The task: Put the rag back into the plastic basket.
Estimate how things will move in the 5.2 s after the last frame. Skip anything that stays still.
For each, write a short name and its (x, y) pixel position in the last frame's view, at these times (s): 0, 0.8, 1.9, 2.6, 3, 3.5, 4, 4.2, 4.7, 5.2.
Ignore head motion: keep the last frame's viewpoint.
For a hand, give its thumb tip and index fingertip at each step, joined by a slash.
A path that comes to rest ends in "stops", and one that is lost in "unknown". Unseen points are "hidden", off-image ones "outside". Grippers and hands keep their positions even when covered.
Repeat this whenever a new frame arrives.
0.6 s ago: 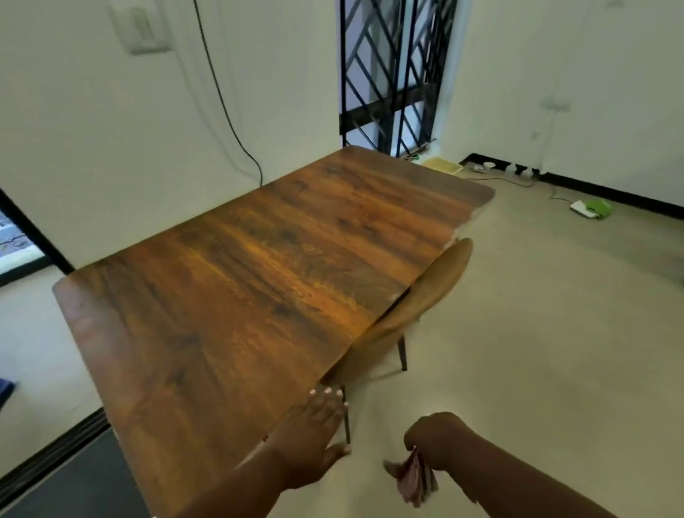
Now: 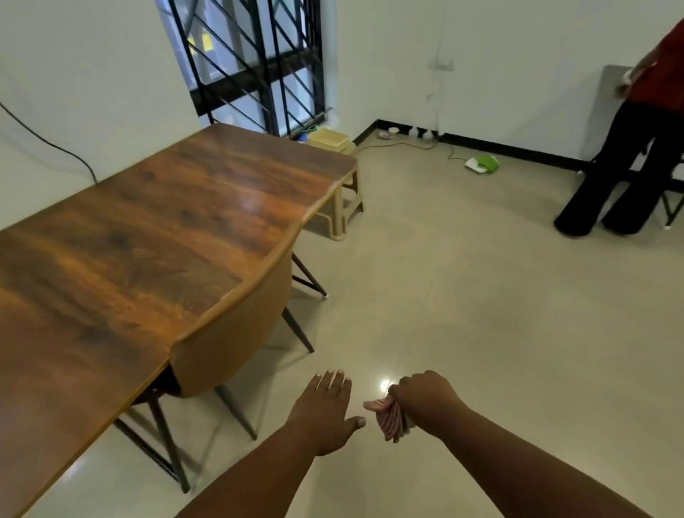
red and white checkered rag: (391, 419) (433, 274) (427, 168) (374, 132) (351, 117) (328, 108) (326, 119) (326, 130) (328, 134) (326, 124)
left hand: (363, 413)/(348, 370) (397, 262)/(386, 243) (408, 176)/(400, 164) (364, 142)/(351, 136) (349, 132)/(336, 137) (330, 101)/(326, 115) (324, 119)/(321, 124) (320, 133)/(318, 137) (316, 136)/(315, 139) (321, 132)/(310, 129)
right hand: (408, 401)/(402, 395) (454, 269)/(449, 269) (433, 165)/(430, 169) (376, 134)/(377, 137) (354, 120)/(355, 122) (337, 113)/(332, 115) (335, 131)/(325, 123) (329, 139)/(324, 136) (333, 153)/(323, 148) (330, 133)/(324, 131)

